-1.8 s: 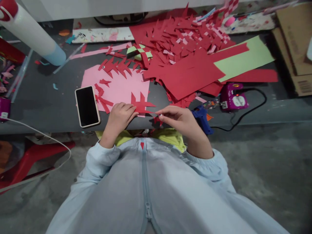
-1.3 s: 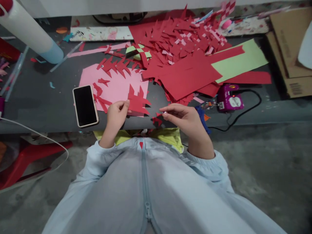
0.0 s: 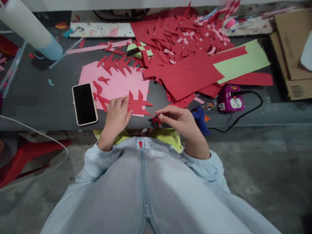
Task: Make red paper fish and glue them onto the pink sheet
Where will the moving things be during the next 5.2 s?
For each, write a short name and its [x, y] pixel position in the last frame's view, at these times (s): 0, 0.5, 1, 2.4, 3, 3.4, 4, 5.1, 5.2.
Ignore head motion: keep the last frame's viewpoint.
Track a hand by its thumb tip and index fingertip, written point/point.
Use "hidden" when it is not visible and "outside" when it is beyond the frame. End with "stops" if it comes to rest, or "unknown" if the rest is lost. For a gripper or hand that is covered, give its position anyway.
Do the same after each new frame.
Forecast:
blue hot glue gun: [200, 119] [200, 119] [200, 119] [200, 119] [200, 119] [203, 113] [229, 111] [158, 108] [157, 104]
small googly eye: [161, 116] [159, 116] [157, 117] hidden hidden hidden [151, 118] [128, 122] [130, 122]
left hand: [130, 111]/[128, 97] [134, 116]/[134, 104] [125, 107]/[127, 105] [151, 116]/[148, 120] [171, 123]/[167, 127] [165, 127]/[164, 127] [153, 121]/[152, 116] [130, 123]/[129, 118] [132, 123]/[130, 119]
right hand: [158, 117]/[155, 115] [156, 117]/[153, 115] [153, 119]/[150, 116] [183, 115]/[182, 120] [220, 121]/[215, 126] [195, 117]/[207, 110] [213, 122]/[209, 115] [151, 121]/[157, 121] [147, 123]/[154, 116]

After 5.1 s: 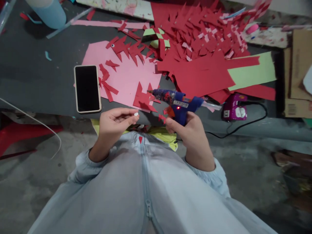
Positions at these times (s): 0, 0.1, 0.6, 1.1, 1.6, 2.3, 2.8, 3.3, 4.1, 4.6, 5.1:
blue hot glue gun: [179, 104] [179, 99] [185, 91] [190, 92] [187, 93] [187, 91] [190, 89] [192, 90] [214, 94] [196, 100] [203, 101]
small googly eye: [136, 114] [139, 115] [153, 119] [157, 120] [157, 120] [158, 119] [159, 118] [159, 118] [163, 118] hidden hidden
left hand: [139, 116]/[137, 111] [141, 117]/[139, 112] [155, 120]/[156, 117] [155, 120]/[163, 119] [151, 119]/[161, 119] [153, 118]/[162, 119] [155, 119]/[162, 119] [155, 118]/[161, 118] [165, 120]/[163, 120] [160, 119]/[161, 125] [162, 119]/[163, 125]
right hand: [162, 117]/[167, 118] [158, 119]/[165, 112] [152, 117]/[158, 103] [155, 119]/[162, 102] [156, 121]/[162, 103] [157, 120]/[165, 104] [157, 120]/[162, 102] [157, 118]/[166, 103] [163, 125]/[175, 109] [162, 124]/[167, 108] [165, 122]/[165, 113]

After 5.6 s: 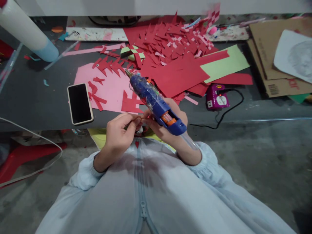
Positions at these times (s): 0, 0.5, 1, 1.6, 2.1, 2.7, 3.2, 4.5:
blue hot glue gun: [156, 103] [159, 102] [161, 101] [197, 110] [188, 112] stops
small googly eye: hidden hidden hidden [156, 116] [164, 118] [160, 113] [148, 114] [132, 113]
left hand: [138, 118]/[141, 125] [141, 118]/[144, 123] [145, 116]/[145, 120] [156, 117]/[156, 117] [164, 119]/[163, 118] [164, 115]/[160, 115] [151, 115]/[148, 116] [133, 113]/[133, 113]
right hand: [143, 122]/[149, 106] [145, 121]/[148, 107] [144, 120]/[148, 108] [191, 122]/[198, 111] [192, 120]/[195, 111] [168, 117]/[160, 113] [154, 115]/[148, 116] [154, 106]/[154, 110]

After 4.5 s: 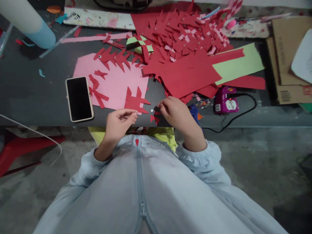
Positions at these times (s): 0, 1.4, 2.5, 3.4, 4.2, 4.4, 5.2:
small googly eye: [136, 113] [132, 114] hidden hidden [127, 108] stops
left hand: [138, 113]/[136, 113] [133, 118]/[134, 116] [123, 118]/[127, 110] [123, 118]/[126, 110] [123, 119]/[127, 112] [122, 119]/[126, 111] [125, 118]/[128, 108]
right hand: [160, 106]/[159, 111] [134, 116]/[133, 116] [130, 108]/[129, 110] [131, 108]/[129, 109] [132, 107]/[129, 109] [141, 105]/[136, 105] [147, 115]/[140, 114]

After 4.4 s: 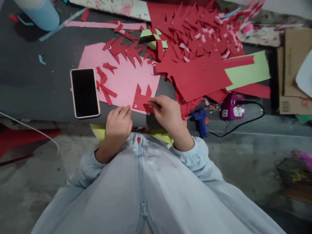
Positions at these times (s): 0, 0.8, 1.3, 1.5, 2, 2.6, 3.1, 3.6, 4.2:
red paper fish with pointed fins: [142, 101] [143, 102] [144, 101] [144, 100] [138, 95] [152, 97] [158, 90] [116, 91] [101, 102]
red paper fishbone cutout: [125, 50] [125, 50] [125, 50] [125, 50] [125, 50] [125, 50] [125, 50] [125, 50] [117, 55]
small googly eye: [135, 106] [135, 106] [133, 103] [132, 102] [129, 99] [140, 99] [144, 90] [118, 100] [86, 111]
left hand: [130, 118]/[134, 110] [133, 117]/[136, 106] [141, 108]/[135, 94] [143, 107]/[136, 93] [136, 102]/[130, 85] [154, 105]/[148, 89] [159, 95]/[152, 94] [114, 96]/[111, 95] [99, 109]/[99, 106]
right hand: [151, 104]/[145, 104] [156, 116]/[147, 114] [172, 111]/[166, 116] [178, 107]/[170, 108] [173, 107]/[177, 116] [165, 101]/[161, 100] [172, 89]/[166, 94] [152, 75]/[149, 77] [127, 66]/[133, 63]

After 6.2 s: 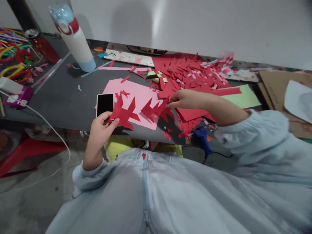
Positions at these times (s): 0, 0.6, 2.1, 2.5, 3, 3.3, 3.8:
red paper fish with pointed fins: [123, 114] [137, 116] [140, 113] [142, 112] [142, 112] [142, 112] [139, 114]
blue hot glue gun: [202, 138] [202, 138] [202, 138] [202, 138] [202, 132] [212, 139] [197, 136]
red paper fishbone cutout: [158, 109] [166, 110] stops
small googly eye: [113, 120] [127, 118] hidden hidden hidden hidden hidden
left hand: [120, 120]/[119, 119] [134, 120]/[132, 117] [142, 126]/[143, 119] [164, 133]/[163, 127] [169, 135]/[167, 131] [168, 135]/[165, 130] [143, 127]/[143, 124]
right hand: [169, 106]/[172, 109] [183, 105]/[183, 100] [179, 140]/[177, 142] [204, 137]/[211, 136] [201, 137]/[206, 136] [209, 145]/[212, 141] [191, 144]/[192, 141]

